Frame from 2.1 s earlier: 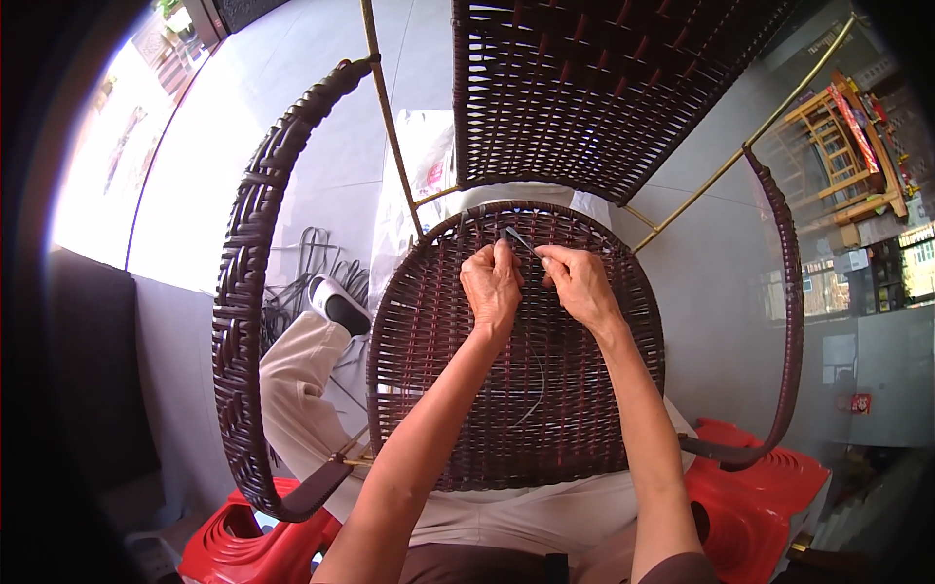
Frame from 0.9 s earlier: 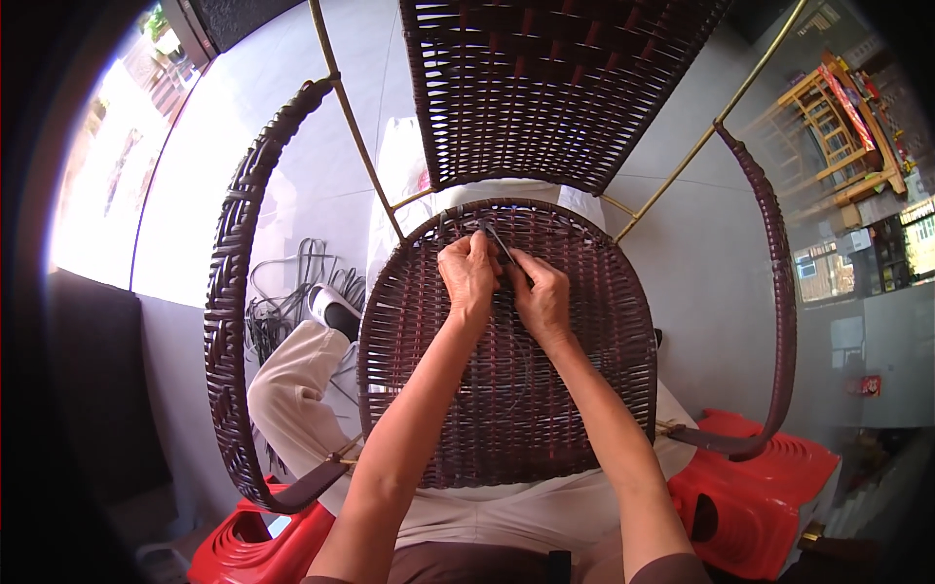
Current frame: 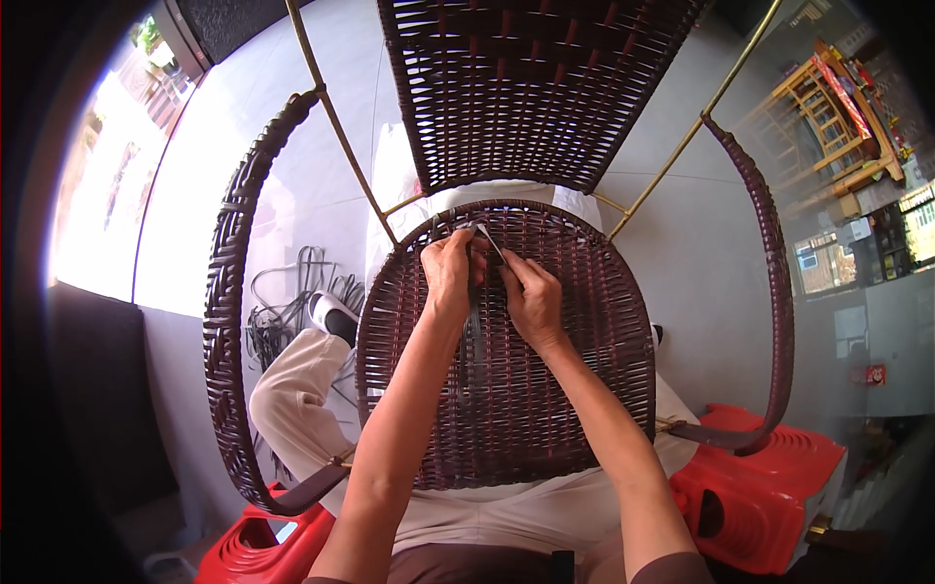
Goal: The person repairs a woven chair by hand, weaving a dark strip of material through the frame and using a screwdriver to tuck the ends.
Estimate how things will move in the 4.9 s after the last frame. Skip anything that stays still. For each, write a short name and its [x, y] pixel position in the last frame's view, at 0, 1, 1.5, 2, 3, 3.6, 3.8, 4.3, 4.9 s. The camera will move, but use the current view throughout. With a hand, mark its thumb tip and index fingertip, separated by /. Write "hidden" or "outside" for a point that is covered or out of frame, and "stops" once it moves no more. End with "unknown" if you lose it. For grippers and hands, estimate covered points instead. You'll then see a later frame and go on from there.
yellow and black screwdriver: [503, 258] [501, 257] [511, 247] [512, 228] [515, 241] [516, 228] [516, 226] [515, 229] [506, 225]
dark weaving strip: [476, 333] [507, 330] [509, 335] [512, 341] stops
right hand: [508, 267]/[506, 249] [509, 269]/[508, 250] [513, 252]/[513, 242] [518, 229]/[518, 225] [522, 242]/[521, 241] [531, 239]/[528, 226] [533, 232]/[527, 221] [526, 236]/[522, 228] [516, 227]/[516, 228]

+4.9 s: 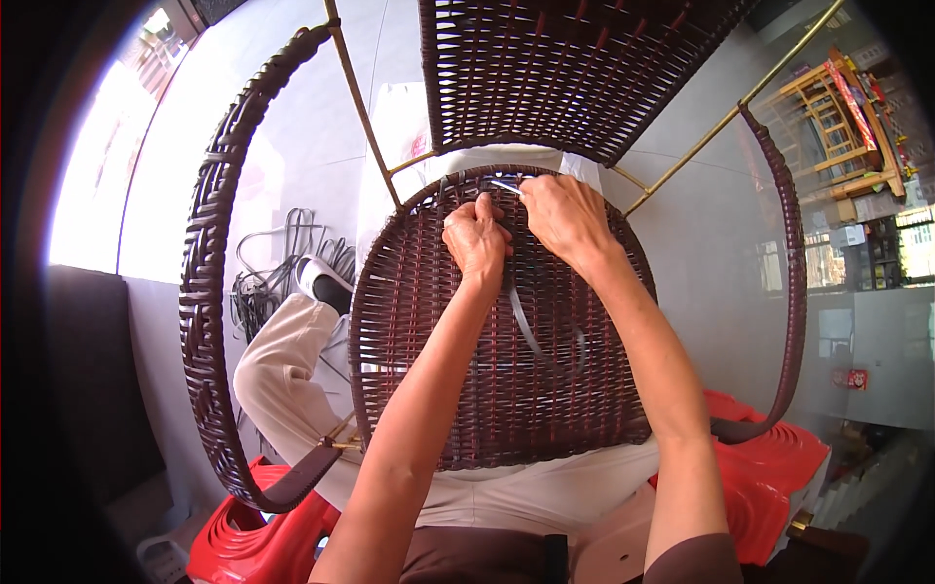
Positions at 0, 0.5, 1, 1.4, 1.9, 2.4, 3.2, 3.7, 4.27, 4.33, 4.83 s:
yellow and black screwdriver: [519, 191] [519, 204] [519, 205] [518, 206] [519, 207] [519, 207] [521, 209] [521, 207] [522, 211] [519, 211] [571, 243]
dark weaving strip: [522, 317] [520, 304] [512, 303] [511, 309] [512, 316] [518, 307] [504, 308] [503, 313] [502, 316] [506, 308] [505, 298]
left hand: [486, 193]/[501, 220] [478, 189]/[490, 218] [475, 206]/[480, 187] [473, 230]/[480, 189] [479, 230]/[481, 184] [481, 226]/[494, 209] [479, 210]/[485, 200] [485, 200]/[491, 194] [480, 204]/[486, 199] stops
right hand: [529, 195]/[528, 196] [525, 210]/[523, 200] [525, 212]/[522, 201] [525, 212]/[524, 202] [525, 213]/[524, 203] [524, 213]/[524, 201] [524, 213]/[525, 203] [524, 215]/[524, 203] [525, 216]/[523, 202] [525, 217]/[523, 203] [551, 250]/[564, 241]

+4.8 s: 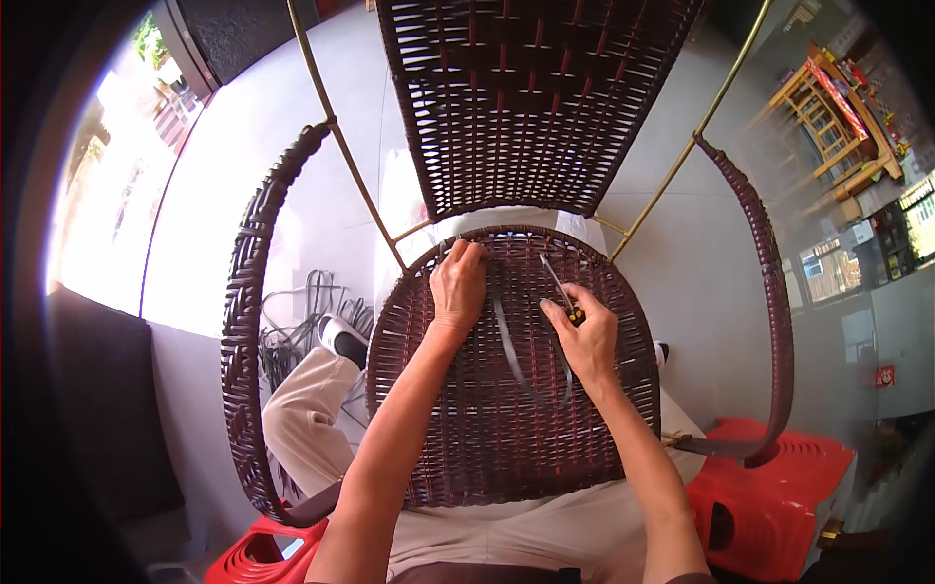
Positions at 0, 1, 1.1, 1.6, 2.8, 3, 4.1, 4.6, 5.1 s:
yellow and black screwdriver: [562, 292] [516, 249] [519, 250] [510, 254] [518, 256] [515, 259] [517, 257] [497, 272] [515, 260]
left hand: [477, 261]/[482, 254] [467, 249]/[465, 234] [467, 252]/[465, 238] [458, 255]/[458, 226] [481, 259]/[474, 238] [480, 254]/[469, 229] [479, 246]/[484, 232] [479, 237]/[490, 237] [481, 229]/[493, 232]
right hand: [544, 301]/[556, 291] [529, 257]/[519, 246] [531, 258]/[522, 248] [491, 278]/[509, 261] [533, 259]/[538, 268] [529, 264]/[527, 260] [525, 266]/[527, 255] [473, 282]/[494, 289] [492, 268]/[499, 283]

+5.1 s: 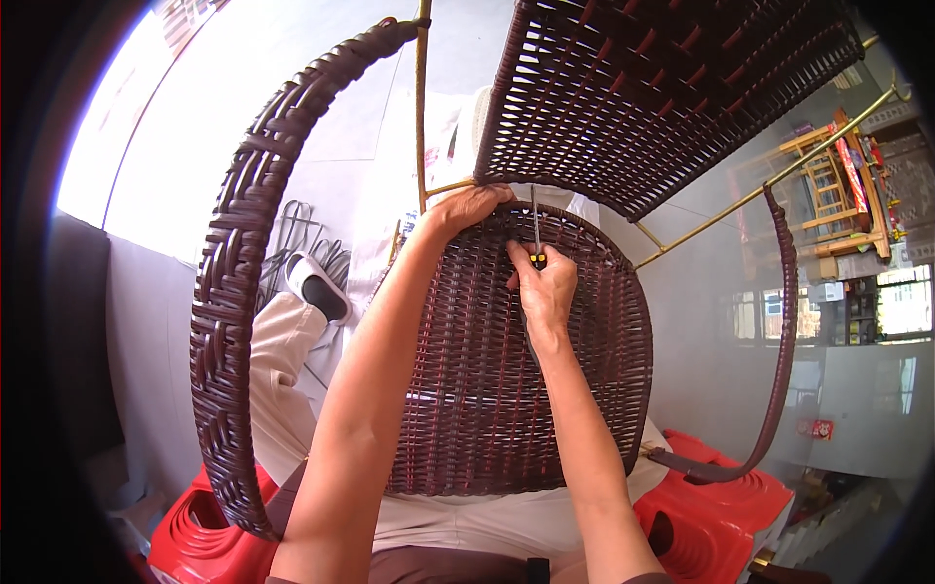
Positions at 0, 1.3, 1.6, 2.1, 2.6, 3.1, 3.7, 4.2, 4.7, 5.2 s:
yellow and black screwdriver: [538, 241] [529, 224] [532, 226] [558, 267] [528, 236] [518, 231] [517, 228] [519, 228] [528, 231] [524, 239]
dark weaving strip: [524, 333] [511, 338] [518, 338] [515, 329] [512, 337] [587, 320] [588, 318] [496, 327] [503, 325] [485, 318]
left hand: [502, 197]/[512, 203] [514, 213]/[506, 208] [515, 218]/[505, 206] [510, 212]/[503, 201] [507, 212]/[503, 201] [506, 212]/[501, 200] [506, 213]/[503, 200] [511, 192]/[498, 199] [514, 191]/[510, 200] [504, 192]/[498, 198]
right hand: [512, 244]/[513, 261] [510, 227]/[520, 241] [515, 234]/[526, 245] [537, 276]/[553, 267] [502, 240]/[508, 248] [507, 235]/[511, 242] [507, 226]/[507, 239] [499, 226]/[499, 238] [505, 228]/[503, 243] [499, 240]/[499, 247]

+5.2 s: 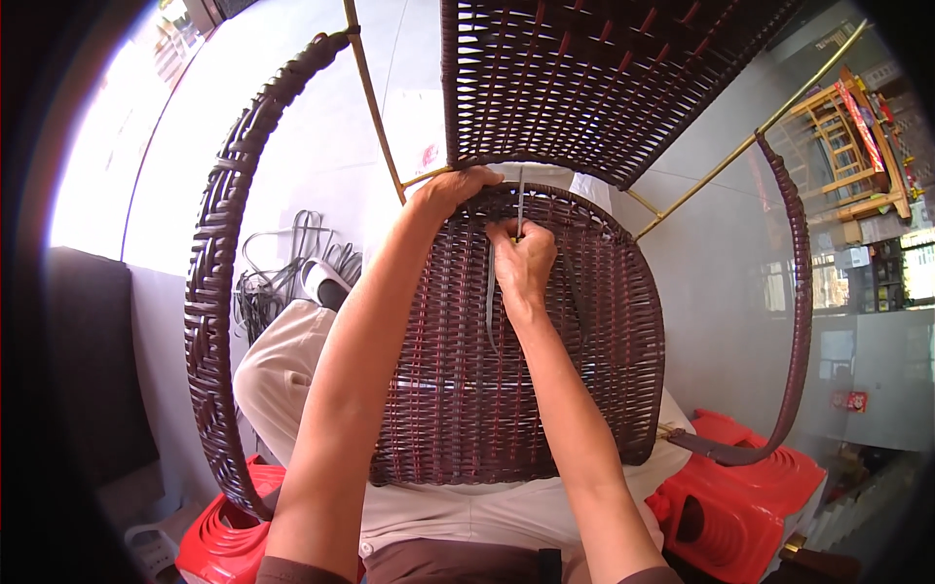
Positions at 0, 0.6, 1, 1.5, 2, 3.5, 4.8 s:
yellow and black screwdriver: [520, 220] [522, 218] [527, 206] [627, 335] [641, 329] [621, 355] [621, 355]
dark weaving strip: [489, 304] [493, 307] [512, 303] [512, 301] [507, 299] [586, 269] [515, 306]
left hand: [498, 176]/[494, 183] [500, 178]/[495, 177] [509, 174]/[502, 177] [504, 177]/[494, 171] [500, 179]/[503, 178] [463, 224]/[476, 181] [505, 218]/[509, 234]
right hand: [493, 225]/[496, 232] [501, 217]/[499, 232] [502, 209]/[505, 222] [593, 327]/[596, 320] [633, 346]/[653, 307] [508, 213]/[511, 223] [504, 175]/[502, 177]

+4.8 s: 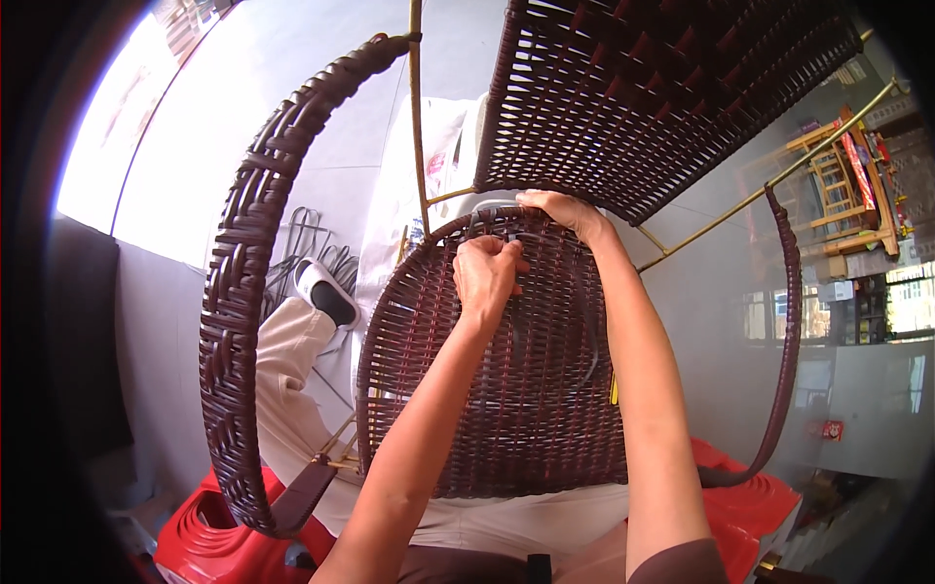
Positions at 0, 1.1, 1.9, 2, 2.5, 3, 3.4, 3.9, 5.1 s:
dark weaving strip: [516, 327] [518, 322] [517, 322] [517, 325] [514, 326] [516, 327] [500, 316] stops
left hand: [515, 240]/[516, 256] [513, 239]/[518, 254] [513, 241]/[520, 248] [512, 240]/[520, 247] [509, 241]/[517, 252] [507, 235]/[515, 250] [501, 203]/[504, 191] [502, 198]/[516, 208] [512, 195]/[503, 190]
right hand: [515, 197]/[511, 198] [519, 201]/[523, 197] [519, 198]/[527, 197] [519, 197]/[526, 197] [516, 199]/[523, 200] [519, 202]/[527, 205] [541, 193]/[542, 201] [545, 191]/[540, 202] [545, 196]/[553, 219]

